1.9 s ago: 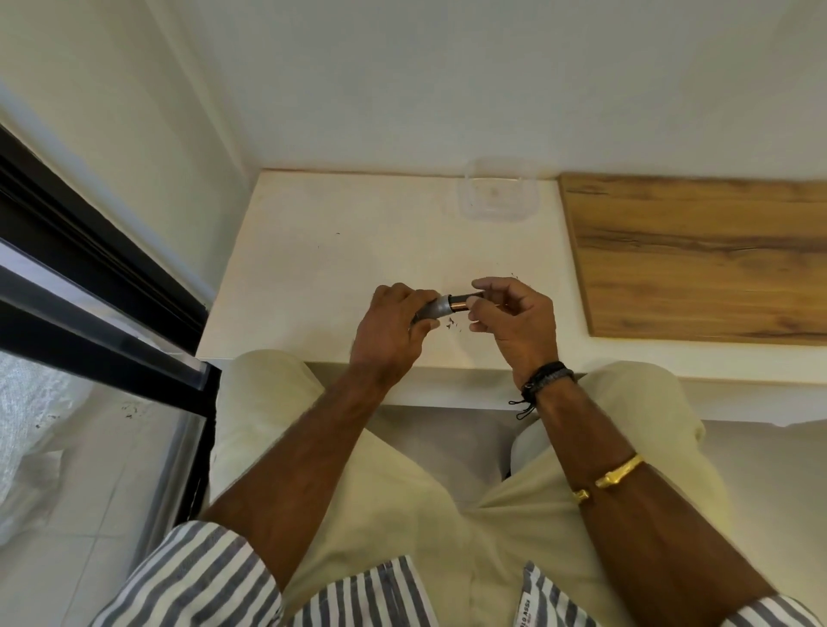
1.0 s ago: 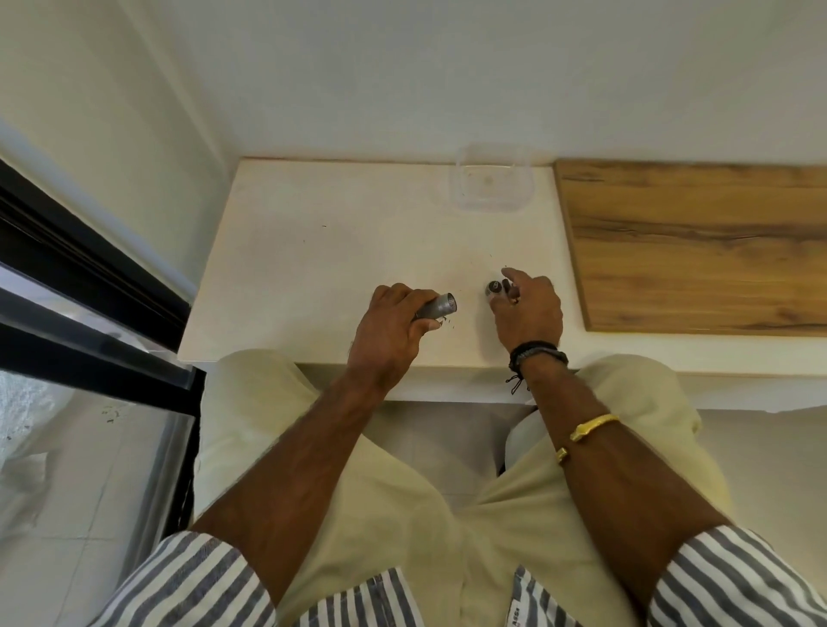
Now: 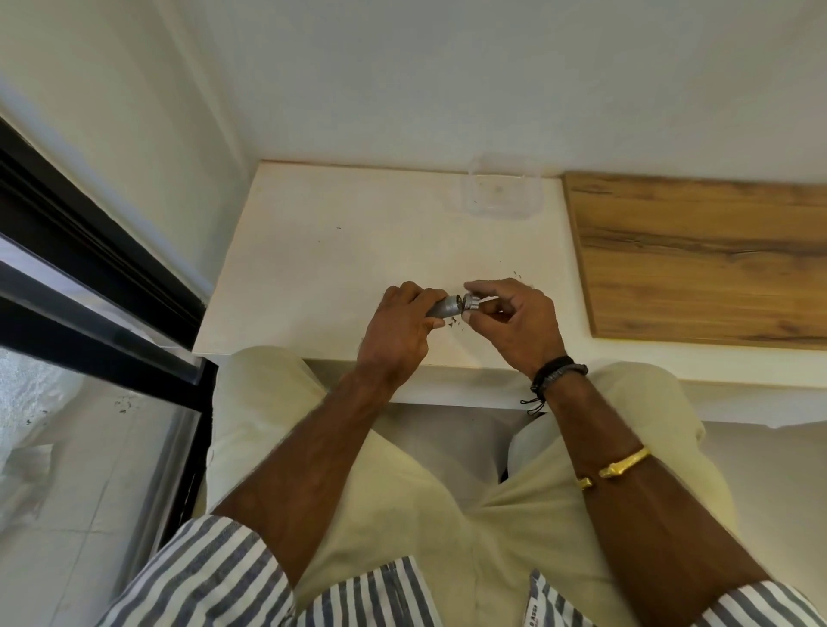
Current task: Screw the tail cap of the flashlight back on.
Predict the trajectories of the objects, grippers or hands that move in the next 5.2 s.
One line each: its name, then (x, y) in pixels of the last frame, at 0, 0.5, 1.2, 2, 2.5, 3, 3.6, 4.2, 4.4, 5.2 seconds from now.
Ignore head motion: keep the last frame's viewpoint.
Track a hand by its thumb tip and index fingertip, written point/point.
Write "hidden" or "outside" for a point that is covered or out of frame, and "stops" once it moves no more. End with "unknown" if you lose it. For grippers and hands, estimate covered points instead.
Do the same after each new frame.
right hand: (468, 314)/(468, 288) (467, 324)/(463, 302) (468, 294)/(473, 324) (470, 296)/(471, 319) (470, 302)/(471, 316) (467, 313)/(466, 306) (465, 319)/(464, 304) (467, 320)/(466, 306) (469, 305)/(472, 321) (471, 302)/(471, 310)

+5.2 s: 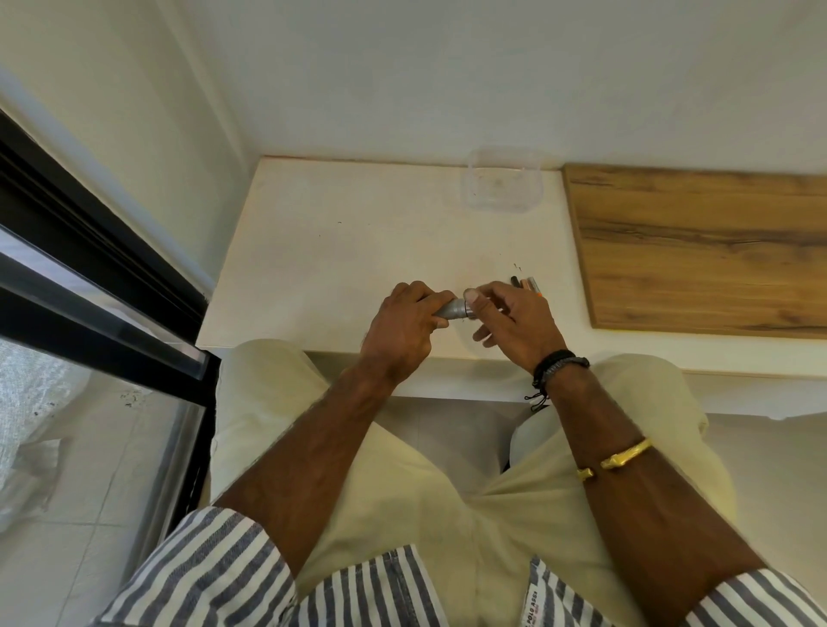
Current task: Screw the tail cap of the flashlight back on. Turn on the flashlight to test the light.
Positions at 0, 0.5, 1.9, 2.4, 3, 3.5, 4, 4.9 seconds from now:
grey metal flashlight: (442, 310) (442, 311) (442, 304) (493, 307) (513, 299) (512, 300) (510, 297) (521, 241)
flashlight tail cap: (469, 308) (469, 308) (466, 296) (526, 288) (555, 293) (555, 295) (553, 289) (552, 263)
left hand: (433, 318)/(448, 296) (434, 317)/(450, 296) (444, 310)/(442, 295) (406, 270)/(422, 275) (351, 257)/(408, 273) (350, 257)/(409, 272) (351, 256)/(412, 272) (346, 264)/(379, 268)
right hand: (468, 293)/(468, 302) (469, 296)/(471, 313) (459, 304)/(463, 288) (517, 281)/(502, 282) (549, 288)/(538, 283) (550, 289)/(539, 284) (548, 286)/(537, 282) (509, 254)/(524, 230)

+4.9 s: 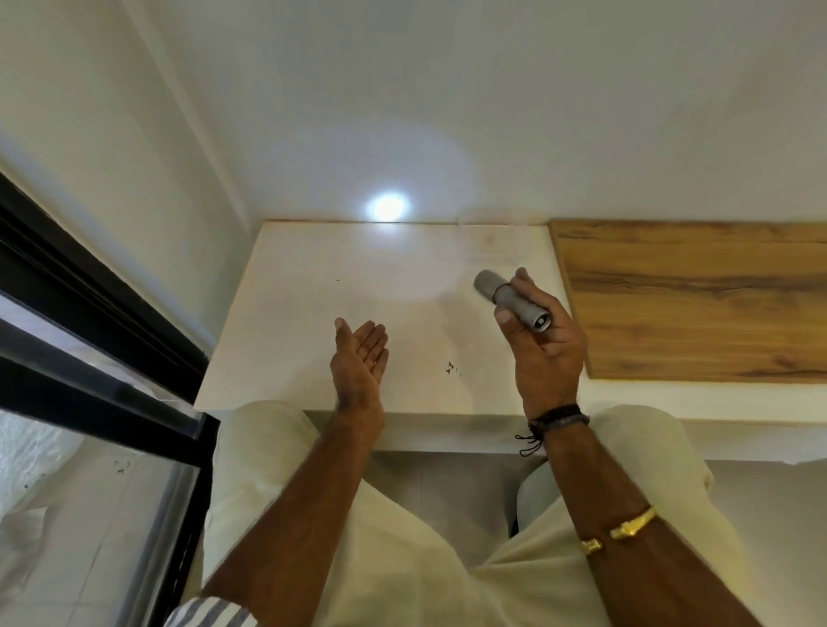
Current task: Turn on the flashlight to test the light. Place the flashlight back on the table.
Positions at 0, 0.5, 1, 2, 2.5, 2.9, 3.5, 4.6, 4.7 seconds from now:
grey metal flashlight: (510, 300) (520, 308) (512, 334) (507, 352) (450, 337) (416, 289) (395, 214) (395, 208) (395, 208)
flashlight tail cap: (541, 321) (542, 323) (556, 325) (540, 337) (459, 327) (423, 268) (395, 197) (394, 187) (394, 187)
left hand: (343, 324)/(375, 325) (341, 324)/(377, 325) (354, 320)/(397, 327) (420, 338)/(412, 329) (451, 352)/(447, 335) (419, 293)/(415, 277) (396, 216)/(396, 208) (386, 221)/(377, 215) (389, 230)/(385, 225)
right hand: (500, 313)/(513, 289) (507, 313)/(516, 295) (538, 311)/(529, 303) (534, 327)/(518, 327) (441, 332)/(447, 306) (418, 285)/(423, 267) (394, 212)/(397, 196) (410, 214)/(415, 201) (420, 222)/(423, 214)

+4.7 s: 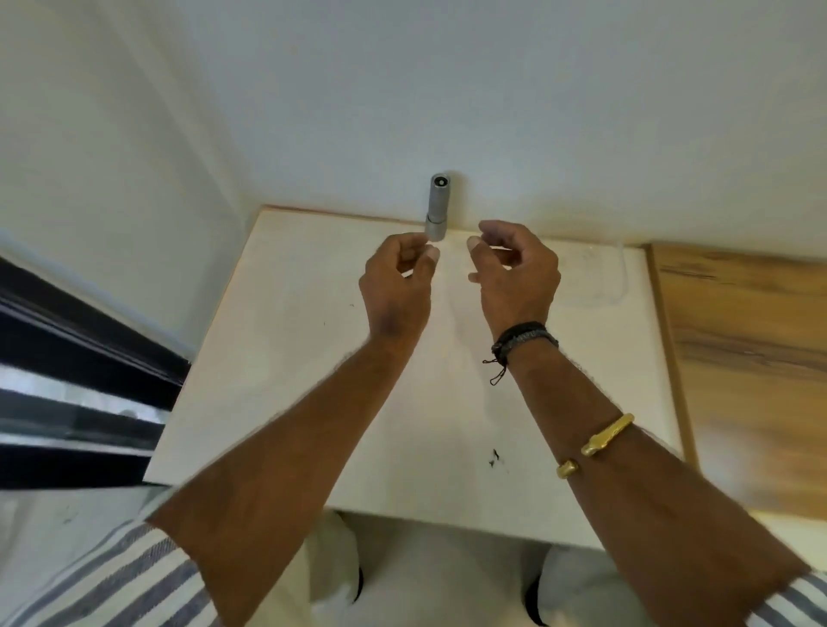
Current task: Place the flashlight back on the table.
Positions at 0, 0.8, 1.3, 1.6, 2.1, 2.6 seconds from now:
black and copper battery: (593, 432) (593, 432) (590, 442) (579, 451) (574, 423) (581, 273)
pair of orange and silver batteries: (615, 440) (615, 440) (606, 426) (600, 431) (596, 411) (604, 254)
left hand: (431, 249)/(425, 239) (595, 423)/(596, 400) (581, 432)/(587, 415) (573, 441)/(576, 429) (563, 415)/(565, 411) (579, 269)/(576, 263)
right hand: (477, 241)/(483, 229) (622, 421)/(626, 420) (599, 428)/(618, 416) (590, 435)/(605, 427) (596, 413)/(599, 408) (598, 256)/(602, 254)

